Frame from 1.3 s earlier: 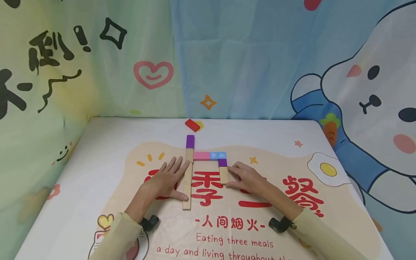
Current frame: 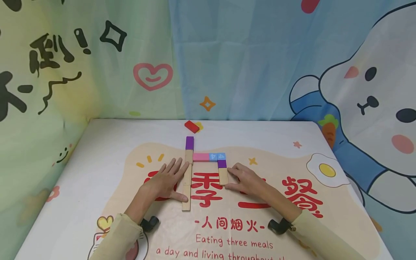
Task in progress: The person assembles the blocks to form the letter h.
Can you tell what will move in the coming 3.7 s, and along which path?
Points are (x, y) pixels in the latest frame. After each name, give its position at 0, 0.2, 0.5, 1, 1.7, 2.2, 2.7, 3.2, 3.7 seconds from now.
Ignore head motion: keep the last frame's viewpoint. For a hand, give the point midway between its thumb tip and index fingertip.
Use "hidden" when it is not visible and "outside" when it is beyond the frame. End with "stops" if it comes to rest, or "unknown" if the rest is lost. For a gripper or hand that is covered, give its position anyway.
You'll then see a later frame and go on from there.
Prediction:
red rectangular block: (192, 126) (192, 126) (192, 126) (192, 126) (192, 126) (192, 126) (191, 128) (197, 126) (201, 135)
right hand: (230, 177) (230, 177) (231, 175) (221, 149) (200, 127) (197, 126) (196, 128) (201, 129) (206, 138)

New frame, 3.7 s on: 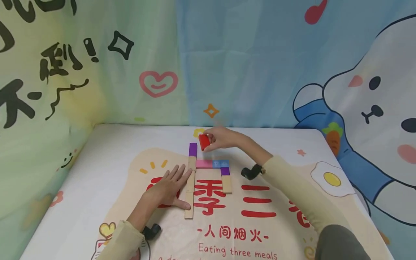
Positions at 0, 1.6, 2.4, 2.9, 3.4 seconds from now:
red rectangular block: (205, 142) (229, 206) stops
right hand: (209, 144) (231, 203) stops

